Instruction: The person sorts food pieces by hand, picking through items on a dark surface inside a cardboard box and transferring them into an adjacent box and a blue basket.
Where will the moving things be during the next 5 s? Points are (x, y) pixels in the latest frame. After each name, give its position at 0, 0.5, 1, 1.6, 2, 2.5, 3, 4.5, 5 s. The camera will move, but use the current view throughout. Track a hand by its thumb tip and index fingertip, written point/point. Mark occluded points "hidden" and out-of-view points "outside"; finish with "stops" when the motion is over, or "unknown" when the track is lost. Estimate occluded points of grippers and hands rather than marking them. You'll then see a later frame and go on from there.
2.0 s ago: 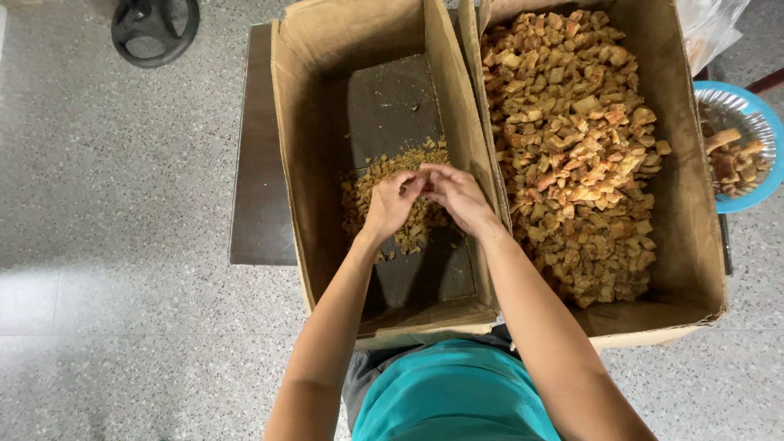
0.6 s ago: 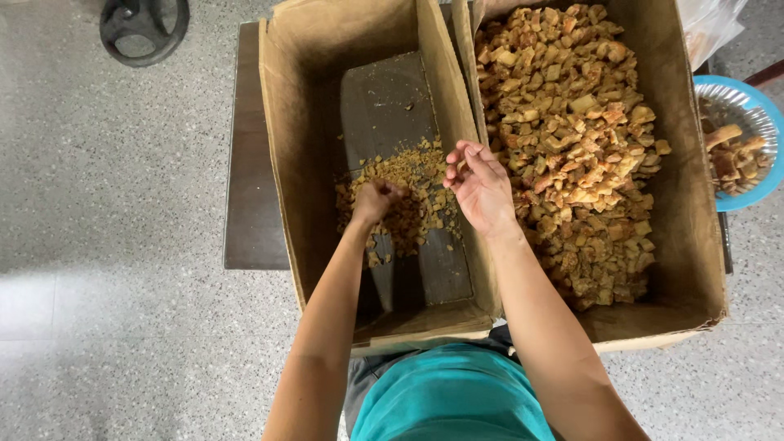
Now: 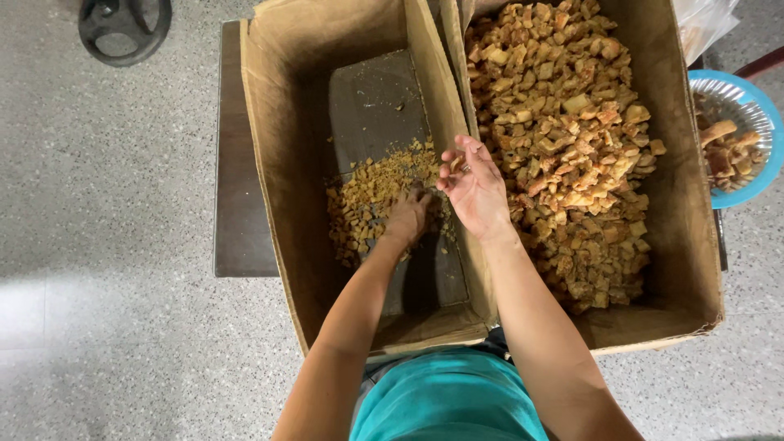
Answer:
handful of golden fried food pieces: (458, 164) (481, 162) (479, 159) (473, 164) (475, 163) (472, 159) (450, 171) (403, 169) (399, 172)
left hand: (421, 216)/(429, 195) (408, 179)/(411, 166) (409, 169)/(410, 162) (425, 229)/(432, 215) (413, 189)/(421, 174) (411, 183)/(412, 155) (401, 193)/(410, 178) (392, 174)/(389, 147) (407, 173)/(401, 145)
right hand: (472, 148)/(458, 140) (504, 141)/(484, 143) (505, 139)/(478, 138) (493, 139)/(470, 140) (492, 139)/(471, 140) (490, 138)/(469, 139) (455, 151)/(444, 145) (418, 166)/(412, 159) (414, 165)/(409, 164)

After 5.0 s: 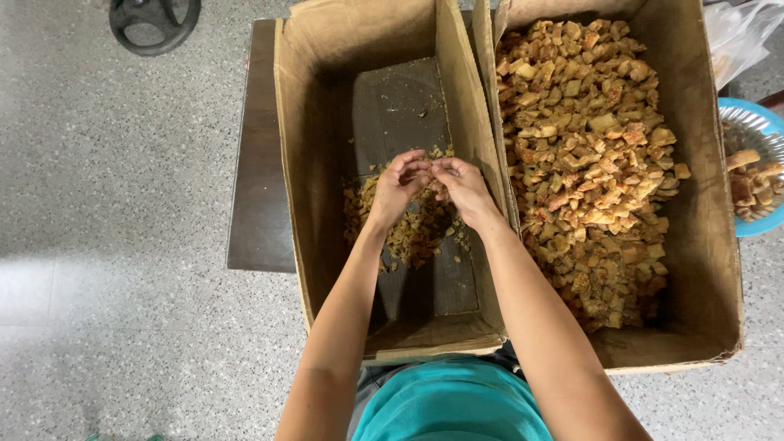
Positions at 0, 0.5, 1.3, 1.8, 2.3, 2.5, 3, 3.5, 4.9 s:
handful of golden fried food pieces: (420, 176) (392, 194) (349, 231) stops
left hand: (429, 178)/(425, 150) (368, 180)/(390, 175) (334, 221)/(333, 210) (335, 222)/(335, 213) (331, 219)/(332, 214) (330, 218)/(332, 215) (333, 216)/(334, 217) (332, 214)/(333, 208) (331, 214)/(332, 209)
right hand: (436, 170)/(431, 169) (413, 177)/(403, 173) (414, 187)/(412, 183) (426, 163)/(422, 167) (381, 203)/(365, 200) (391, 195)/(378, 194) (443, 156)/(432, 155) (409, 198)/(379, 185) (409, 162)/(407, 165)

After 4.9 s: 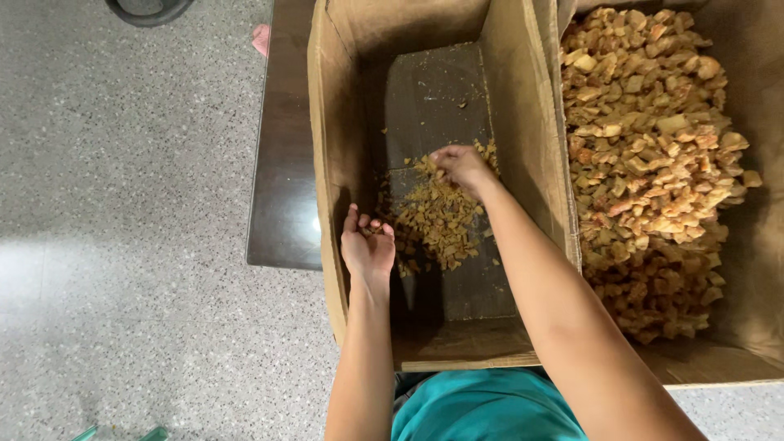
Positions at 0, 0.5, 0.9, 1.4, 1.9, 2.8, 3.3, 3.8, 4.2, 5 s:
handful of golden fried food pieces: (370, 229) (370, 228) (375, 231) (385, 226) (382, 222) (386, 216) (395, 213) (394, 210) (378, 219) (368, 228)
left hand: (351, 211)/(353, 206) (350, 211)/(352, 203) (355, 212)/(357, 205) (366, 211)/(374, 198) (365, 211)/(371, 198) (367, 201)/(375, 200) (378, 199)/(391, 188) (375, 196)/(389, 190) (361, 207)/(364, 195) (351, 209)/(357, 201)
right hand: (433, 157)/(430, 160) (450, 159)/(442, 158) (437, 170)/(427, 162) (416, 163)/(416, 161) (475, 135)/(468, 133) (448, 171)/(444, 169) (432, 181)/(422, 178) (436, 158)/(430, 154) (445, 182)/(432, 177) (468, 171)/(455, 169)

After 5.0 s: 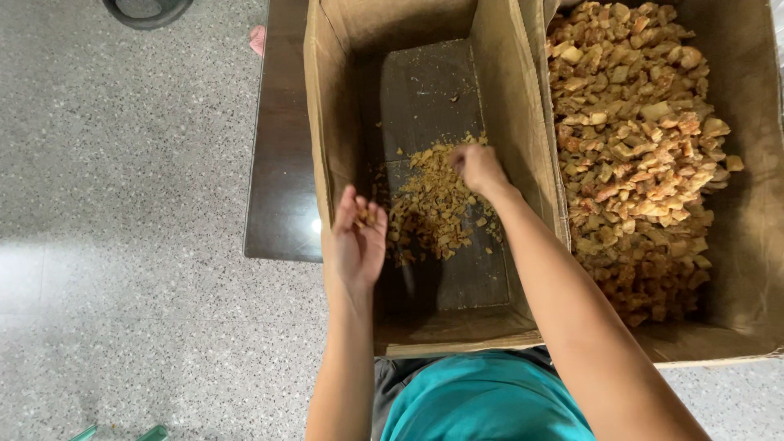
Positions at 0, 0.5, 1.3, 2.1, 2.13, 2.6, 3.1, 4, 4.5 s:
handful of golden fried food pieces: (365, 217) (383, 261) (409, 233) (384, 265) (385, 270) (382, 266) (382, 264) (391, 252) (382, 271)
left hand: (348, 198)/(354, 190) (368, 245)/(369, 235) (395, 214)/(406, 208) (367, 248)/(372, 240) (368, 250)/(373, 242) (365, 250)/(369, 242) (367, 247)/(371, 238) (374, 239)/(382, 233) (362, 252)/(372, 252)
right hand: (465, 165)/(452, 163) (454, 184)/(448, 181) (418, 212)/(415, 206) (440, 198)/(432, 204) (434, 201)/(428, 203) (432, 192)/(428, 189) (434, 190)/(429, 184) (394, 228)/(384, 225) (401, 237)/(394, 228)

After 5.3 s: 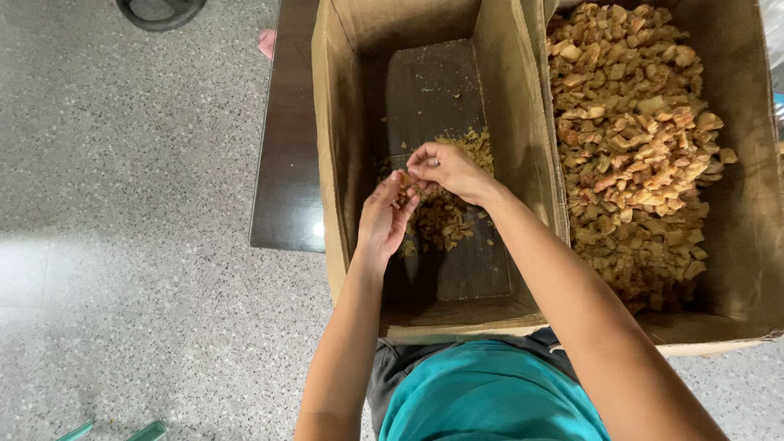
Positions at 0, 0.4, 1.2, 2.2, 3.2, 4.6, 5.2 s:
handful of golden fried food pieces: (405, 189) (380, 186) (394, 192) hidden hidden hidden hidden
left hand: (391, 174)/(403, 177) (364, 171)/(375, 169) (369, 173)/(393, 166) (628, 135)/(621, 126) (314, 169)/(324, 151) (422, 260)/(424, 260) (432, 265)/(440, 255)
right hand: (414, 169)/(411, 169) (436, 206)/(430, 204) (402, 174)/(402, 179) (632, 148)/(607, 134) (442, 222)/(412, 209) (432, 171)/(425, 171) (427, 176)/(425, 177)

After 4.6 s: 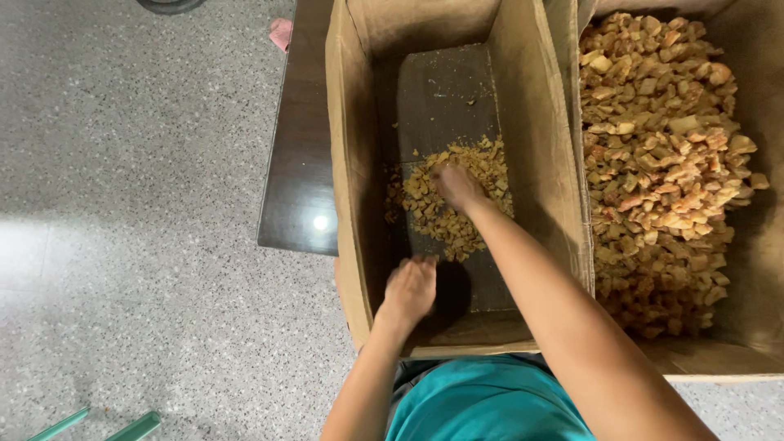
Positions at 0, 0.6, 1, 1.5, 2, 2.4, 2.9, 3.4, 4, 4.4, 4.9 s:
few small golden fried food bits: hidden hidden hidden (422, 174) (533, 151) (508, 160) (496, 164) (492, 169) stops
left hand: (428, 271)/(429, 270) (438, 276)/(445, 266) (438, 254)/(446, 246) (411, 183)/(410, 170) (428, 142)/(431, 132) (403, 170)/(406, 164) (428, 161)/(423, 146) (408, 151)/(414, 146) (386, 205)/(381, 189) (371, 178)/(374, 161) (409, 190)/(406, 174)
right hand: (441, 180)/(433, 179) (435, 184)/(433, 185) (430, 188)/(428, 183) (432, 171)/(423, 169) (536, 136)/(525, 126) (520, 142)/(505, 136) (508, 144)/(492, 142) (499, 145)/(483, 145) (498, 149)/(488, 143) stops

